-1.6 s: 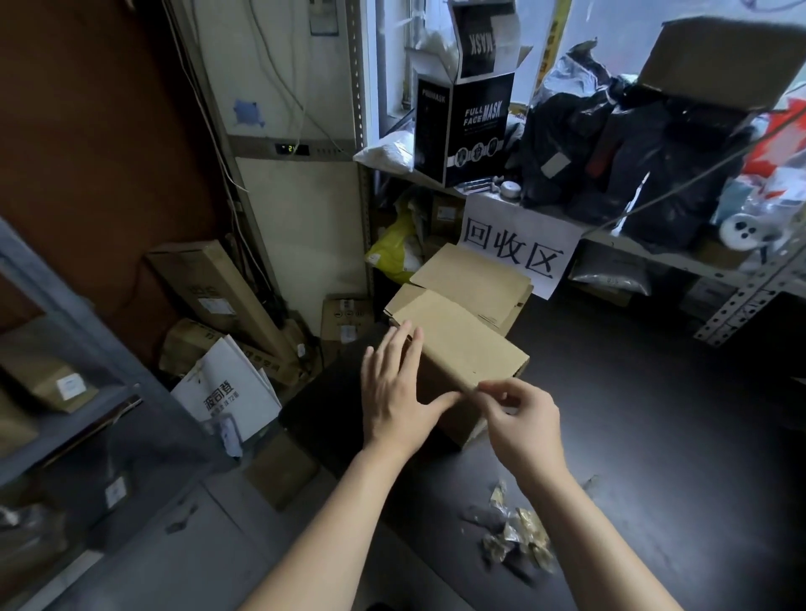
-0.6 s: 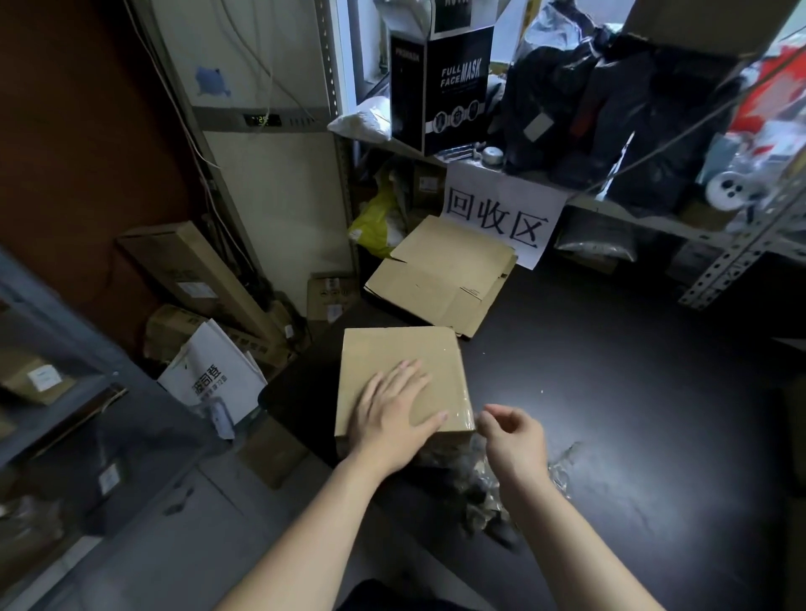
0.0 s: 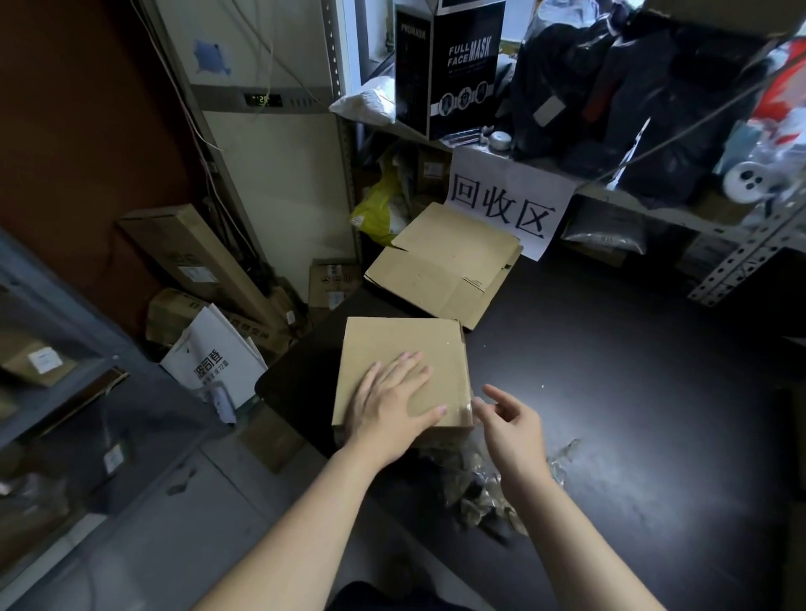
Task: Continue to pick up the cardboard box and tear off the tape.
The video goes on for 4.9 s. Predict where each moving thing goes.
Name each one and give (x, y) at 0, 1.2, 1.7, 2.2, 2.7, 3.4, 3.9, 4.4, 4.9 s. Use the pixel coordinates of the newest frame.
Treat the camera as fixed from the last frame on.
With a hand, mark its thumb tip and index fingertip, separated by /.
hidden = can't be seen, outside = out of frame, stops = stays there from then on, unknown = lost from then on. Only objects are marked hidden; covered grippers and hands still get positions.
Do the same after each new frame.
strip of clear packing tape: (466, 406) (468, 399) (473, 394) (473, 387) (472, 385) (472, 374) (466, 376) (468, 403) (484, 427)
right hand: (476, 399)/(481, 383) (474, 387)/(463, 389) (480, 383)/(471, 379) (479, 375)/(467, 380) (483, 375)/(471, 378) (477, 363)/(478, 354) (482, 357)/(470, 351) (469, 406)/(469, 408) (505, 430)/(510, 424)

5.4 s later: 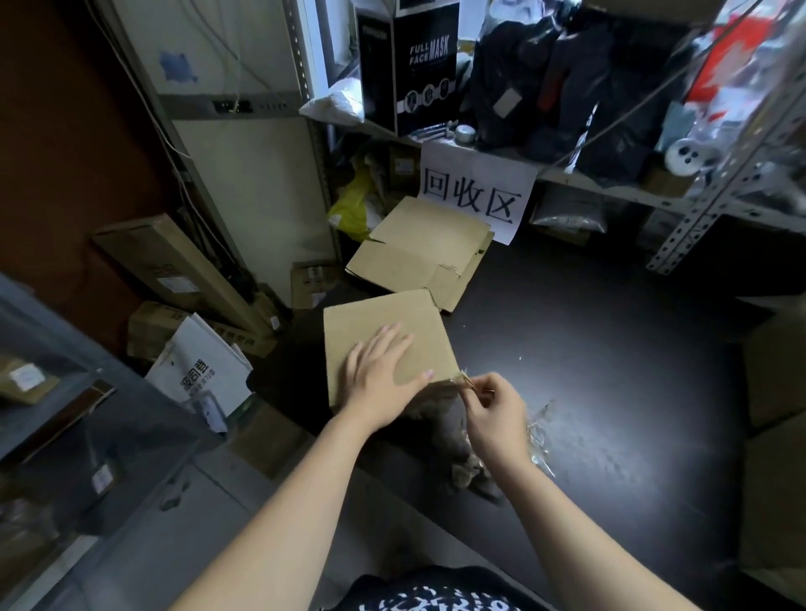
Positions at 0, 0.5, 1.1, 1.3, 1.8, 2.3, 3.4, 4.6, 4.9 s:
small brown cardboard box: (390, 353) (404, 331) (389, 333) (391, 335) (393, 335) (387, 331) (356, 307) (384, 334) (391, 338)
strip of clear packing tape: (463, 382) (464, 318) (486, 365) (493, 375) (513, 397) (510, 400) (421, 339) (470, 414) (469, 407)
left hand: (429, 366)/(409, 331) (437, 335)/(435, 303) (433, 355)/(418, 318) (432, 356)/(420, 319) (435, 356)/(422, 318) (423, 328)/(408, 292) (328, 278)/(302, 237) (391, 320)/(382, 294) (393, 318)/(386, 299)
right hand: (462, 383)/(465, 393) (462, 328)/(465, 330) (500, 374)/(498, 375) (506, 385)/(505, 387) (524, 413)/(524, 414) (529, 409)/(530, 410) (414, 345)/(415, 345) (466, 424)/(503, 408) (469, 409)/(480, 430)

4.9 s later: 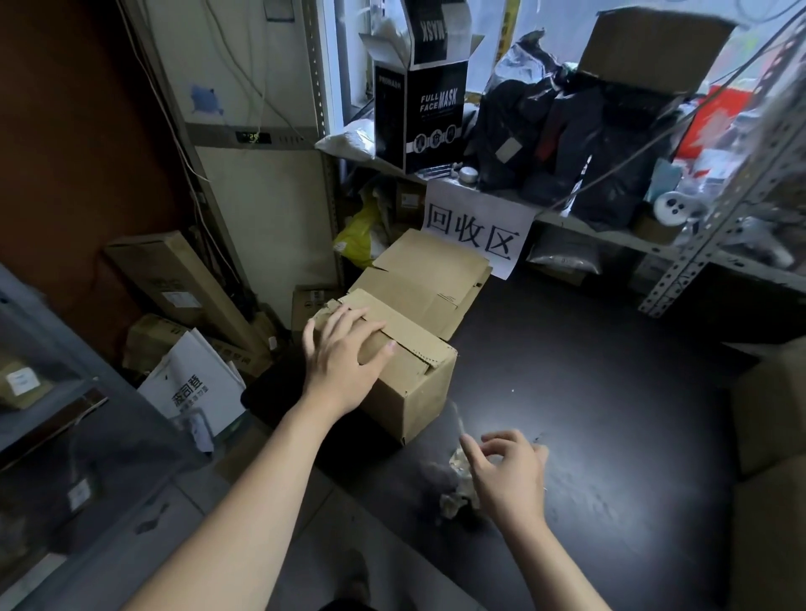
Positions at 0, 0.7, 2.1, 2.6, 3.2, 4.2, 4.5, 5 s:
small brown cardboard box: (387, 362) (384, 354) (353, 334) (355, 339) (384, 351) (383, 356) (385, 331) (392, 303)
left hand: (390, 342)/(385, 324) (361, 305)/(343, 301) (316, 331)/(317, 308) (303, 344)/(320, 311) (322, 354)/(322, 347) (355, 331)/(332, 300) (347, 317)/(325, 277) (345, 335)/(327, 301)
right hand: (459, 436)/(469, 458) (430, 372)/(447, 358) (410, 366)/(429, 334) (404, 342)/(418, 337) (449, 380)/(461, 354) (432, 359)/(493, 317) (413, 387)/(467, 335) (434, 335)/(464, 315)

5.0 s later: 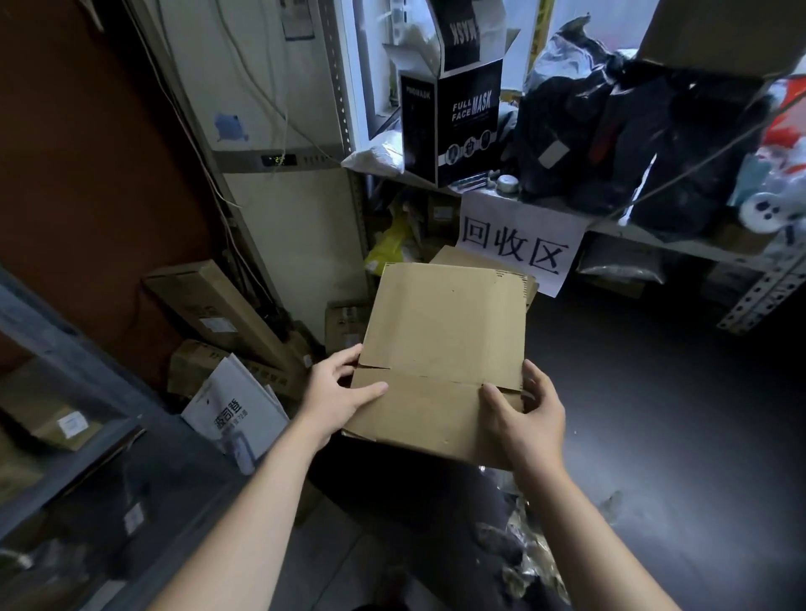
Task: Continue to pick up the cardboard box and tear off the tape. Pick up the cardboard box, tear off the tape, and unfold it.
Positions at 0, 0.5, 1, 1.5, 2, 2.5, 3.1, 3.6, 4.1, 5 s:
small brown cardboard box: (441, 359) (427, 270) (440, 266) (447, 265) (447, 303) stops
small brown cardboard box: hidden hidden hidden outside outside outside outside outside outside (483, 358)
left hand: (387, 387)/(364, 346) (402, 296)/(392, 271) (439, 290)/(437, 263) (539, 316)/(548, 272) outside outside outside outside outside (442, 374)/(413, 322)
right hand: (487, 385)/(520, 358) (473, 323)/(508, 313) (482, 323)/(517, 306) (595, 377)/(635, 349) outside outside outside outside outside (542, 378)/(557, 365)

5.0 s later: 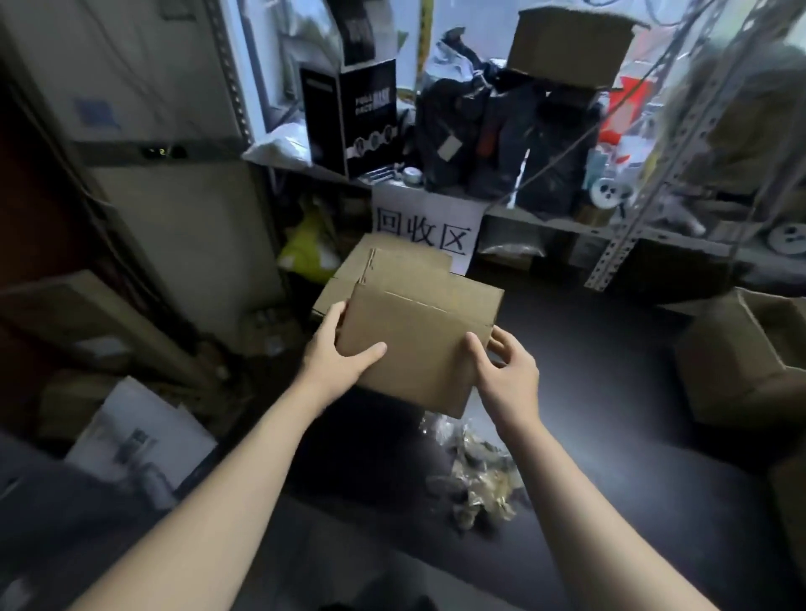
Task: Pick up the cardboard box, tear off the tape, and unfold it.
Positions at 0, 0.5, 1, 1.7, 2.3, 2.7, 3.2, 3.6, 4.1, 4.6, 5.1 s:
small brown cardboard box: (416, 330) (357, 376) (349, 373) (366, 361) (369, 364) (379, 365) (380, 369) (378, 371) (377, 371) (376, 369) (373, 361)
left hand: (384, 346)/(349, 304) (328, 407)/(288, 382) (308, 389)/(284, 362) (339, 367)/(323, 350) (352, 395)/(339, 370) (358, 398)/(347, 374) (349, 397)/(347, 381) (337, 394)/(342, 384) (334, 390)/(341, 391) (345, 390)/(348, 375) (352, 396)/(358, 394)
right hand: (469, 334)/(479, 323) (390, 399)/(421, 346) (374, 391)/(398, 360) (367, 359)/(390, 327) (381, 389)/(383, 358) (395, 395)/(395, 376) (398, 397)/(414, 379) (404, 393)/(411, 388) (406, 392)/(411, 388) (403, 389)/(407, 377) (409, 389)/(404, 381)

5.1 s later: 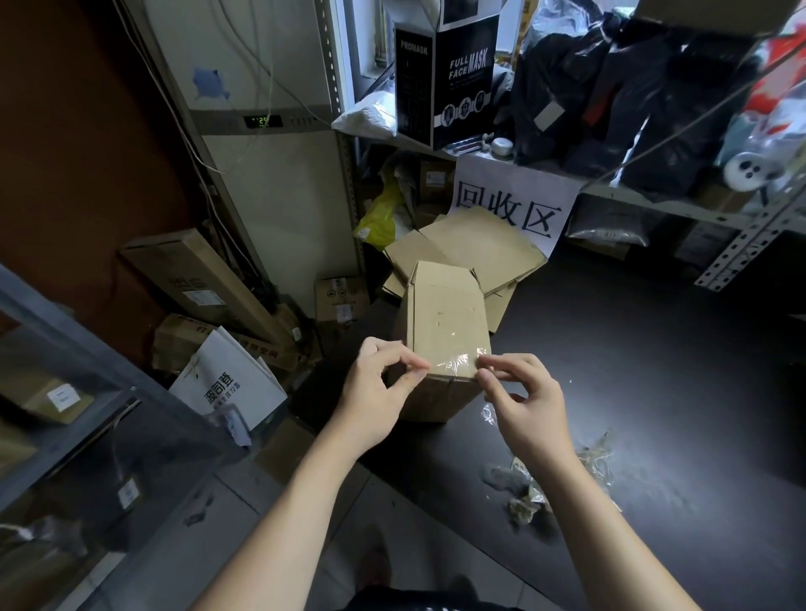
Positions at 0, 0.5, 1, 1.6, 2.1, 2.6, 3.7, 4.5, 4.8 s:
small brown cardboard box: (443, 338) (447, 345) (384, 396) (379, 405) (381, 411) (381, 414) stops
left hand: (421, 370)/(428, 369) (438, 376)/(446, 372) (457, 416)/(439, 381) (446, 439)/(428, 396) (450, 436)/(426, 394) (448, 443)/(429, 398) stops
right hand: (480, 371)/(476, 362) (460, 378)/(456, 373) (462, 405)/(464, 390) (457, 425)/(449, 420) (460, 438)/(457, 436) (465, 449)/(461, 440) (461, 434)/(467, 453) (466, 431)/(464, 442) (464, 425)/(459, 437)

